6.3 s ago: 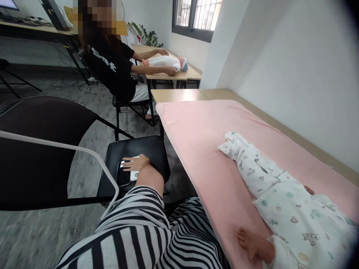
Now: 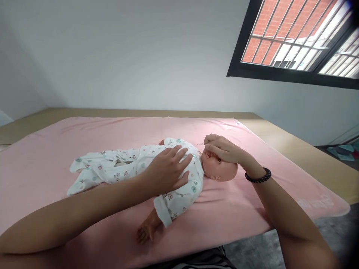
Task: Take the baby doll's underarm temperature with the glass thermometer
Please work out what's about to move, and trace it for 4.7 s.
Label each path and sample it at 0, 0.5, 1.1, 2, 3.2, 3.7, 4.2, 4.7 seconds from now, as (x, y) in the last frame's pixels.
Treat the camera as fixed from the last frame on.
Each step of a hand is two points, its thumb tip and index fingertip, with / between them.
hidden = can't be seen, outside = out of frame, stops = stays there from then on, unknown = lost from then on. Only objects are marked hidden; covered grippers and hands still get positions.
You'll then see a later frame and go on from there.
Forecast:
left hand: (188, 172)/(192, 159) (165, 153)/(169, 152) (168, 157)/(162, 159) unknown
right hand: (206, 145)/(211, 157) (201, 151)/(212, 157) (202, 155)/(213, 151) (198, 157)/(192, 157) (193, 153)/(190, 152) (197, 155)/(196, 155) (190, 155)/(194, 156) (194, 159)/(196, 159)

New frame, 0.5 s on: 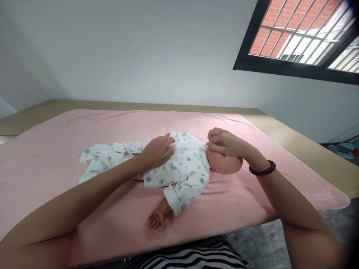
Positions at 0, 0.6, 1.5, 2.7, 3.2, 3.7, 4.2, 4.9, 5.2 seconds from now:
glass thermometer with blue cap: hidden (216, 138) hidden hidden hidden hidden hidden (202, 141) (206, 143)
left hand: (173, 146)/(175, 145) (176, 150)/(170, 151) unknown
right hand: (209, 144)/(220, 150) (210, 148)/(221, 144) (206, 150)/(200, 150) (200, 146)/(197, 145) (204, 148)/(203, 148) (197, 148)/(201, 149) (201, 152)/(203, 152) (203, 150)/(208, 148) (209, 145)/(215, 144)

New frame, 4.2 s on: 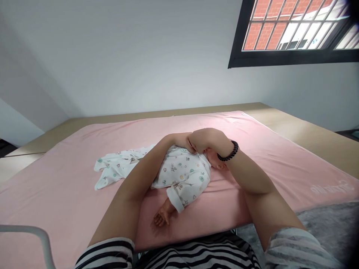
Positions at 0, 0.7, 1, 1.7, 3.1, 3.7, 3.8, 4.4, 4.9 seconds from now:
glass thermometer with blue cap: hidden (198, 142) (202, 143) (204, 143) (219, 137) (208, 88) (202, 74) (178, 90) (171, 92)
clear plastic thermometer case: hidden hidden hidden hidden hidden (201, 88) (192, 75) (163, 84) (162, 86)
left hand: (192, 153)/(195, 150) (195, 154)/(197, 149) (195, 155)/(197, 153) (196, 155)/(197, 153) (196, 151)/(197, 148) (185, 108)/(182, 89) (176, 90)/(168, 61) (148, 79)/(146, 67) (158, 83)/(158, 72)
right hand: (200, 152)/(201, 152) (200, 150)/(205, 148) (205, 145)/(211, 144) (208, 142)/(210, 142) (220, 139)/(218, 137) (217, 90)/(216, 89) (215, 76)/(213, 76) (187, 97)/(174, 94) (179, 103)/(169, 103)

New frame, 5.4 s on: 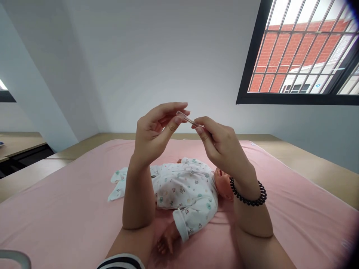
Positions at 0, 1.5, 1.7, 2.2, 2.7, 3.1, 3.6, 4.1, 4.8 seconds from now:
glass thermometer with blue cap: (195, 123) (197, 121) (198, 120) (198, 126) (197, 125) (198, 124) (195, 121) (190, 118) (188, 117)
clear plastic thermometer case: (187, 119) (203, 120) (203, 119) (204, 125) (203, 125) (205, 124) (205, 120) (217, 116) (229, 138)
left hand: (184, 120)/(188, 108) (191, 127)/(196, 122) (191, 125)/(197, 122) (191, 130)/(197, 127) (188, 128)/(193, 127) (192, 129)/(191, 128) (182, 128)/(188, 120) (174, 123)/(181, 121) (174, 123)/(180, 120)
right hand: (199, 130)/(192, 132) (209, 118)/(214, 116) (210, 118)/(215, 116) (211, 121)/(217, 119) (206, 127)/(210, 122) (209, 125)/(213, 121) (213, 122)/(218, 116) (228, 115)/(234, 109) (224, 119)/(219, 112)

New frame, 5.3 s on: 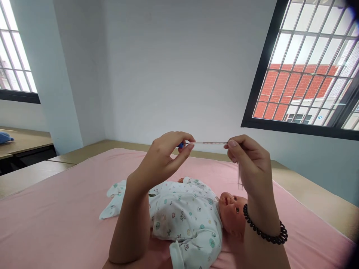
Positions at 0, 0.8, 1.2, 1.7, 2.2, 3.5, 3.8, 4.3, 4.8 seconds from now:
glass thermometer with blue cap: (205, 143) (208, 140) (208, 141) (210, 144) (206, 142) (213, 146) stops
clear plastic thermometer case: (240, 173) (247, 171) (243, 171) (238, 173) (250, 142) (230, 146) stops
left hand: (191, 146)/(194, 145) (185, 144)/(191, 144) (189, 147)/(196, 143) (197, 148)/(203, 148) (194, 145)/(200, 146) (201, 153)/(214, 137) (199, 151)/(209, 137) (204, 151)/(206, 137) (206, 153)/(208, 140)
right hand: (231, 142)/(227, 150) (244, 140)/(239, 147) (238, 141)/(234, 148) (228, 142)/(223, 145) (260, 138)/(289, 124) (229, 144)/(242, 143) (231, 143)/(242, 143) (235, 142)/(244, 143) (230, 144)/(240, 144)

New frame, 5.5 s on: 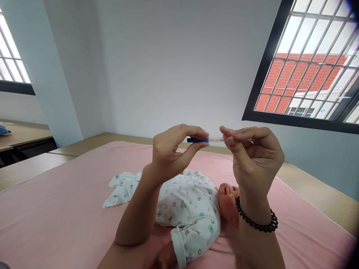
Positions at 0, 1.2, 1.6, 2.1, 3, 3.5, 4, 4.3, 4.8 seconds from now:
glass thermometer with blue cap: (214, 140) (208, 137) (209, 138) (215, 133) (215, 131) (216, 131) (218, 135) (220, 142) (217, 133)
clear plastic thermometer case: (228, 140) (222, 137) (222, 139) (228, 134) (228, 132) (230, 132) (233, 136) (235, 143) (232, 133)
left hand: (207, 143)/(208, 138) (200, 141)/(196, 134) (201, 144)/(193, 135) (198, 137)/(194, 128) (200, 136)/(196, 131) (196, 135)/(195, 127) (198, 138)/(196, 131) (199, 141)/(193, 148) (198, 136)/(199, 133)
right hand: (229, 138)/(238, 139) (239, 141)/(242, 136) (241, 136)/(241, 138) (251, 128)/(246, 140) (251, 129)/(248, 140) (251, 130)/(247, 136) (256, 132)/(252, 139) (267, 129)/(254, 160) (257, 130)/(247, 136)

